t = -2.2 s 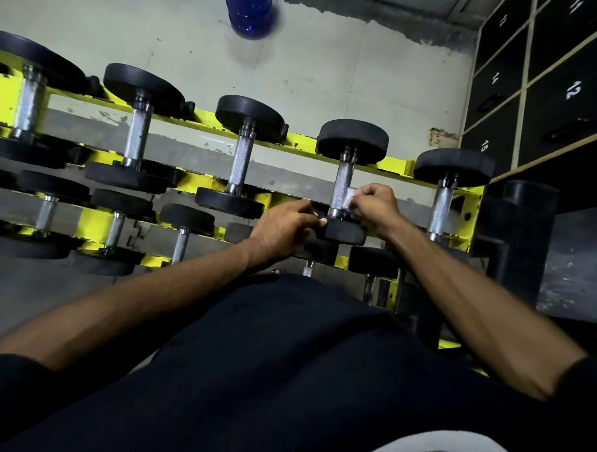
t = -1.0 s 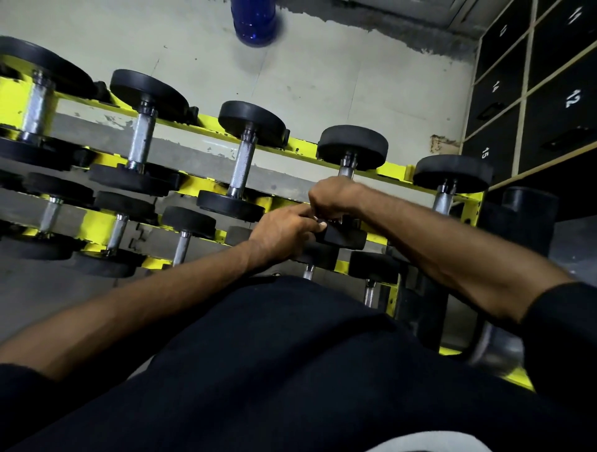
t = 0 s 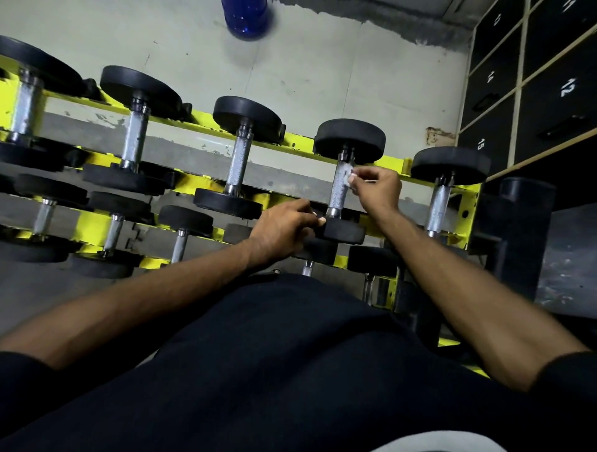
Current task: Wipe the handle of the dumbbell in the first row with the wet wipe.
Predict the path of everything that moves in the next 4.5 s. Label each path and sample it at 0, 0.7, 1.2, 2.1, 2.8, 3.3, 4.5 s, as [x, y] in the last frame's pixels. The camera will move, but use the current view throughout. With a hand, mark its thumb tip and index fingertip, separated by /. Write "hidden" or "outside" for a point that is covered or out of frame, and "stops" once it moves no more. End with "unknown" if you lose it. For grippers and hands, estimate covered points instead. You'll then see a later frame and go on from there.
crumpled white wet wipe: [350, 178] hidden hidden hidden [366, 208] [409, 259] [413, 315]
left hand: [311, 229]/[316, 221] [312, 231]/[319, 223] [313, 230]/[319, 220] [312, 227]/[320, 220] [341, 219]/[338, 208] [401, 261]/[403, 254] [405, 325]/[417, 300]
right hand: [348, 180]/[349, 174] [328, 197]/[325, 191] [336, 185]/[332, 183] [340, 183]/[333, 183] [364, 217]/[373, 205] [416, 262]/[421, 249] [412, 301]/[415, 303]

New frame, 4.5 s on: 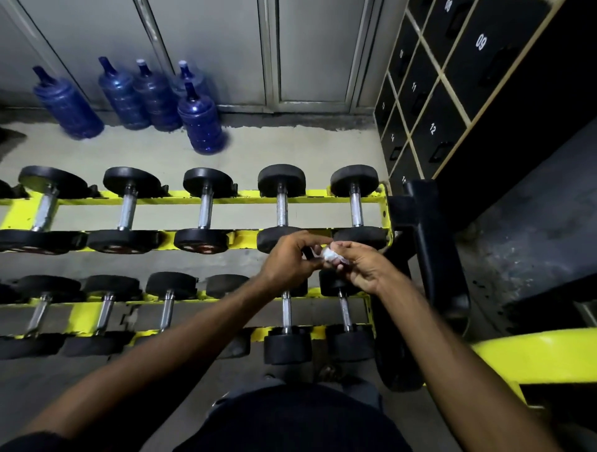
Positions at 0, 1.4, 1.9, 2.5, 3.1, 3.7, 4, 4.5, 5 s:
crumpled white wet wipe: [333, 256] hidden [364, 225] [352, 227] [359, 210] [358, 215] [354, 204] [360, 205] [366, 207]
left hand: [329, 264]/[331, 243] [362, 235]/[359, 237] stops
right hand: [330, 248]/[332, 247] [355, 224]/[353, 225] [366, 228]/[366, 224] [371, 230]/[360, 228] [363, 210]/[359, 205] [358, 219]/[354, 213] [357, 201]/[349, 201] [356, 221]/[353, 222] [366, 208]/[365, 202]

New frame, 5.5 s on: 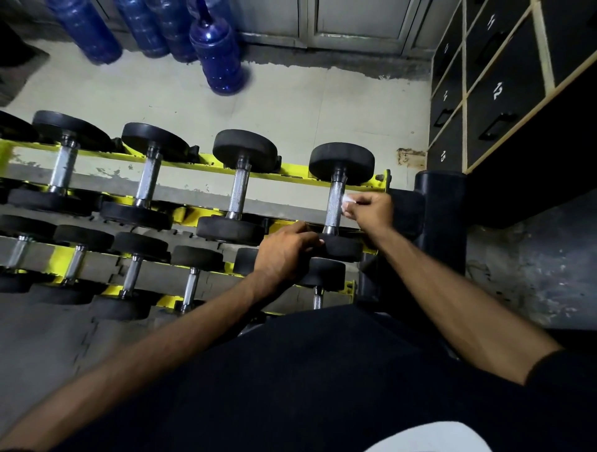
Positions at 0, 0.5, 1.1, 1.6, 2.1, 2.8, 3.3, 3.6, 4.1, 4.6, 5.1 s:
crumpled white wet wipe: [347, 202] [346, 217] [331, 213] [330, 215] [329, 218] [348, 199] [349, 190] [345, 179] [330, 188] stops
left hand: [319, 248]/[321, 242] [317, 249]/[318, 243] [316, 252]/[318, 241] [305, 259]/[323, 239] [322, 248]/[318, 244] [316, 249]/[316, 245] [312, 246]/[316, 247] [317, 247]/[319, 245] [314, 249]/[317, 247] stops
right hand: [346, 209]/[348, 202] [343, 226]/[343, 214] [327, 204]/[324, 203] [320, 201]/[318, 203] [330, 221]/[328, 214] [345, 203]/[347, 195] [346, 195]/[350, 188] [348, 186]/[346, 179] [339, 200]/[332, 196] [327, 199]/[321, 197] [340, 188]/[336, 186]

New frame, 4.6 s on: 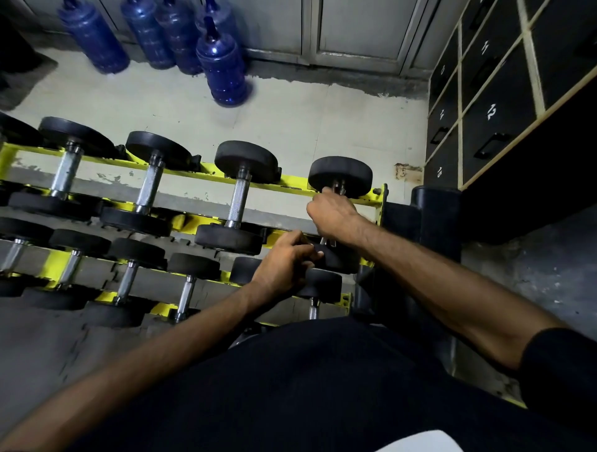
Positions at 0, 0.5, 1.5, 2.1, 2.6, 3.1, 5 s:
crumpled white wet wipe: [330, 199] [331, 197] [348, 201] [339, 231] [339, 240] hidden [320, 240]
left hand: [312, 259]/[313, 259] [310, 261]/[314, 258] [301, 266]/[310, 260] [305, 264]/[314, 259] [306, 255]/[313, 254] [297, 249]/[292, 233] [312, 260]/[314, 258]
right hand: [325, 211]/[320, 209] [338, 201]/[334, 199] [348, 208]/[347, 199] [345, 246]/[328, 235] [343, 241]/[343, 239] [332, 208]/[323, 208] [332, 234]/[321, 237]

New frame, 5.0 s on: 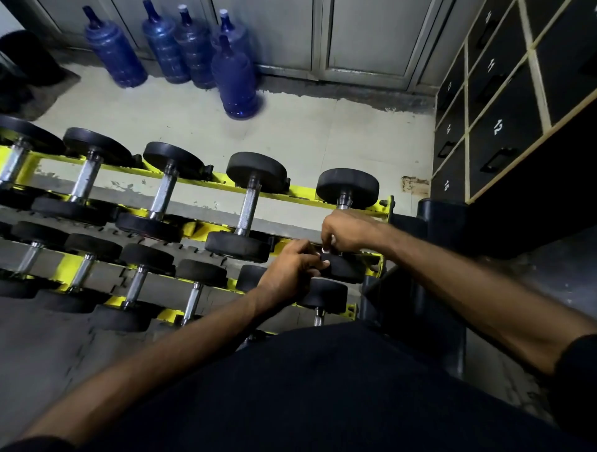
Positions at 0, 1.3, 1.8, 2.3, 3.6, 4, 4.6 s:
crumpled white wet wipe: [326, 249] [338, 205] [347, 210] [355, 215] hidden [337, 228] [349, 227]
left hand: [318, 268]/[321, 266] [316, 269]/[321, 267] [319, 263]/[317, 264] [314, 268]/[308, 266] [311, 262]/[313, 247] [311, 265]/[311, 242] [315, 268]/[322, 259]
right hand: [339, 244]/[328, 246] [346, 213]/[339, 208] [334, 209]/[329, 208] [353, 212]/[357, 208] [331, 227]/[331, 227] [344, 230]/[343, 234] [349, 238]/[351, 226]

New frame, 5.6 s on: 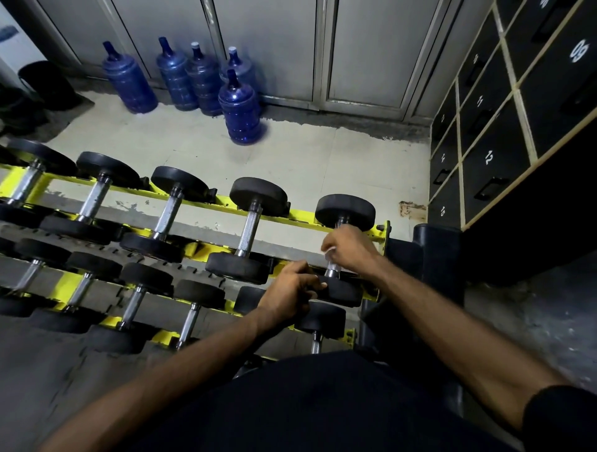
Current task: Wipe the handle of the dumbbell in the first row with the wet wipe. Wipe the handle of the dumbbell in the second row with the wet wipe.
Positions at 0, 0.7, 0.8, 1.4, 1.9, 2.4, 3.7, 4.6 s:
crumpled white wet wipe: [330, 254] [345, 262] [342, 270] [222, 379] outside outside outside outside
left hand: [312, 289]/[321, 291] [304, 299]/[318, 289] [317, 294]/[324, 280] [226, 394]/[214, 367] outside outside outside outside
right hand: [329, 255]/[322, 251] [343, 259]/[345, 256] [342, 266]/[343, 261] [225, 384]/[224, 370] outside outside outside outside

